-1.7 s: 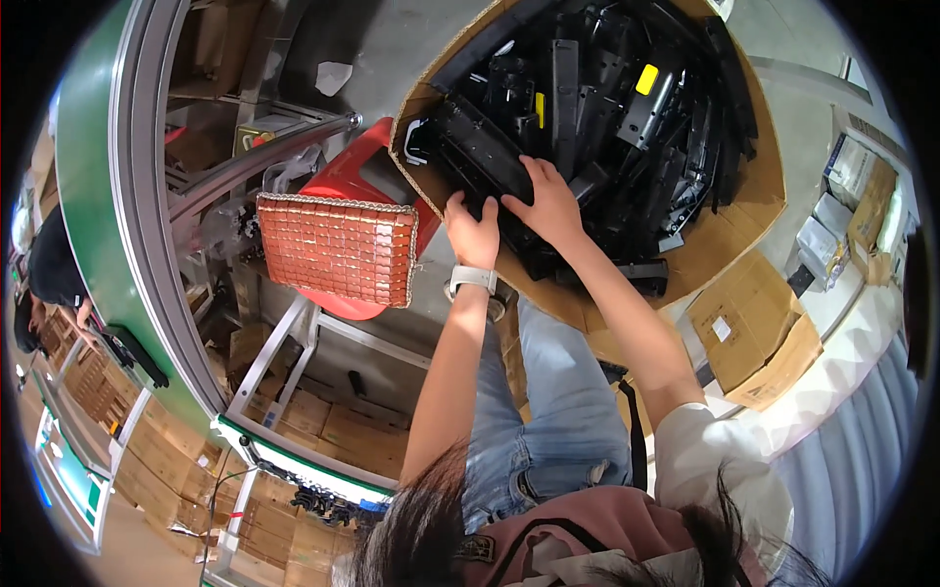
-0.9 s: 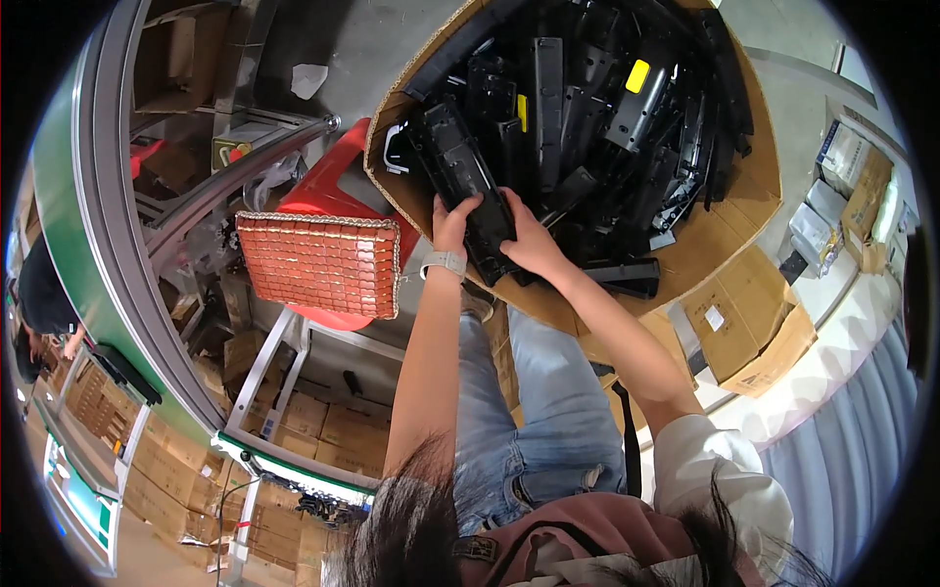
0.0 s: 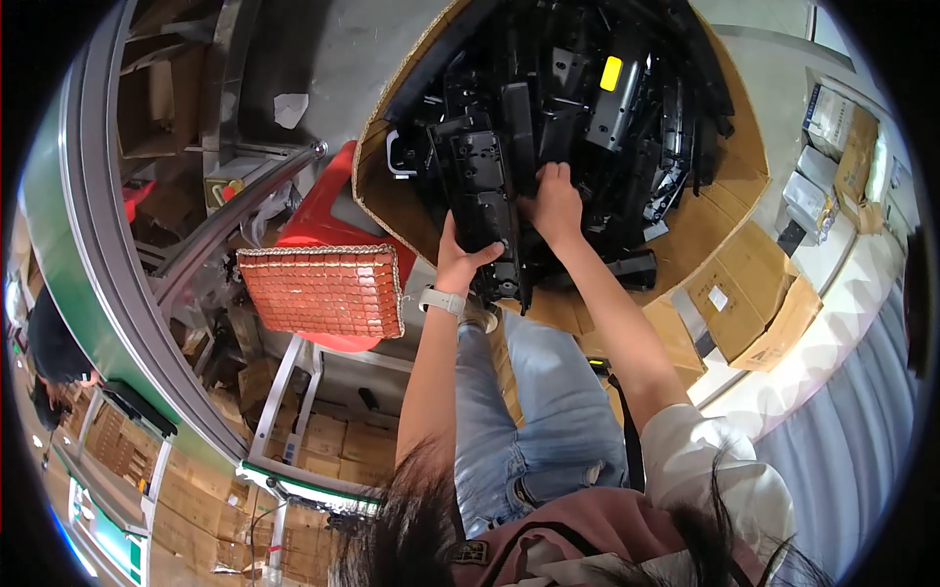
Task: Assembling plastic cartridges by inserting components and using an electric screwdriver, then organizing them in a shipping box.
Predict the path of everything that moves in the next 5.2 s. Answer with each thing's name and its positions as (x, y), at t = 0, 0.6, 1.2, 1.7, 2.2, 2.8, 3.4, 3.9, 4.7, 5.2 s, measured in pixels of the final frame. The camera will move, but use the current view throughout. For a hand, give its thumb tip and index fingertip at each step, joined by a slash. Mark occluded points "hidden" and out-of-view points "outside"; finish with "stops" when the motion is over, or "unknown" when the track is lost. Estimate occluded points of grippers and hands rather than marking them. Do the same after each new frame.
stack of black plastic cartridges: (482, 203) (521, 177) (513, 184) (495, 197) (467, 188) (503, 196) (506, 198) (502, 187) (512, 168) (491, 163)
left hand: (503, 246)/(474, 205) (516, 214)/(477, 170) (520, 211)/(492, 177) (511, 213)/(488, 181) (473, 200)/(462, 183) (494, 194)/(482, 176) (500, 199)/(483, 176) (500, 195)/(486, 179) (509, 187)/(492, 160) (498, 190)/(479, 162)
right hand: (533, 199)/(549, 173) (534, 180)/(571, 155) (532, 192)/(556, 157) (524, 174)/(550, 155) (517, 192)/(529, 168) (533, 202)/(542, 191) (538, 198)/(557, 179) (530, 203)/(544, 184) (532, 176)/(546, 141) (534, 177)/(551, 156)

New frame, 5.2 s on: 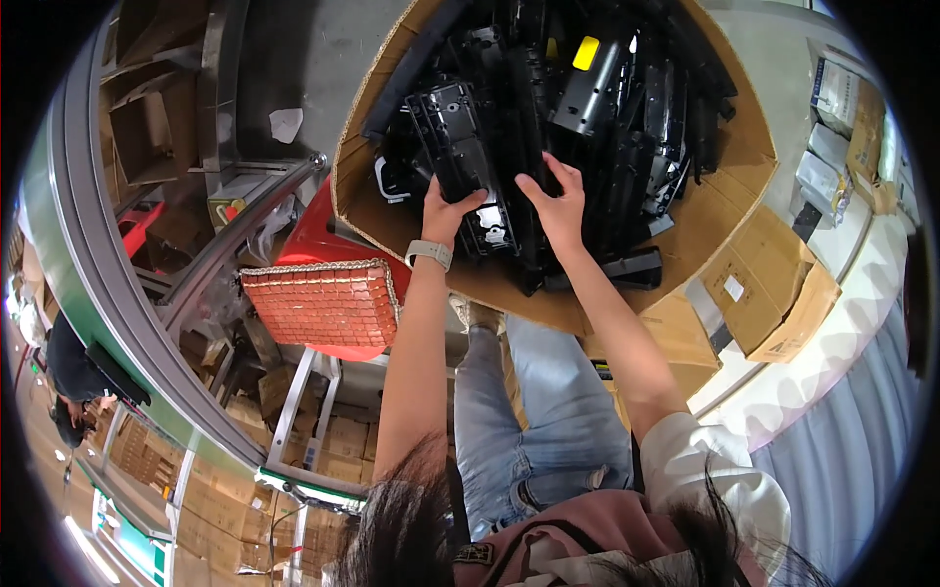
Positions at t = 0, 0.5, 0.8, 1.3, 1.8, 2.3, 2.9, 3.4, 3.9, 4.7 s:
stack of black plastic cartridges: (473, 169) (462, 174) (478, 177) (480, 173) (484, 175) (408, 323) (388, 583) outside (402, 574) (404, 560)
left hand: (481, 196)/(462, 168) (481, 208)/(458, 178) (484, 216)/(458, 181) (469, 217)/(451, 179) (482, 216)/(467, 190) (465, 347)/(442, 273) (440, 541)/(401, 515) (420, 563)/(414, 553) (410, 553)/(419, 552) (418, 539)/(433, 541)
right hand: (517, 179)/(536, 155) (543, 229)/(561, 200) (541, 238)/(560, 217) (526, 244)/(544, 211) (523, 237)/(534, 205) (512, 339)/(496, 284) (466, 554)/(397, 526) (409, 565)/(390, 554) (395, 555)/(394, 554) (392, 541)/(383, 540)

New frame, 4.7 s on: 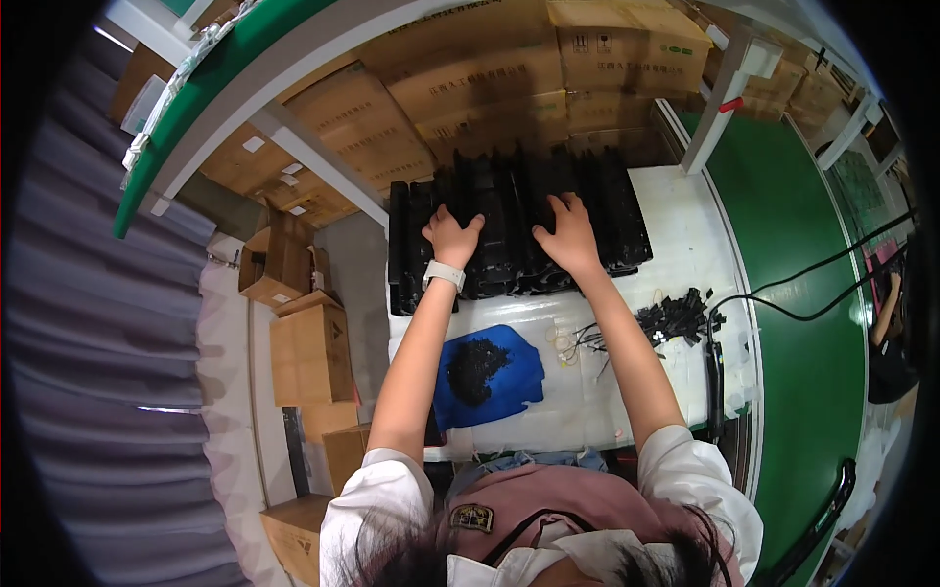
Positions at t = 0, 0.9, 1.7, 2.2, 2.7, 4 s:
stack of black plastic cartridges: (507, 227) (531, 335) hidden hidden hidden hidden
black cartridge with yellow label: (487, 581) (487, 581) (487, 581) (495, 571) outside outside
left hand: (480, 218)/(442, 203) (631, 425)/(643, 411) (530, 583)/(533, 581) (526, 569)/(530, 566) (541, 569)/(553, 565) (545, 583)/(564, 573)
right hand: (540, 227)/(553, 200) (547, 507)/(559, 500) outside (473, 574)/(478, 574) outside outside

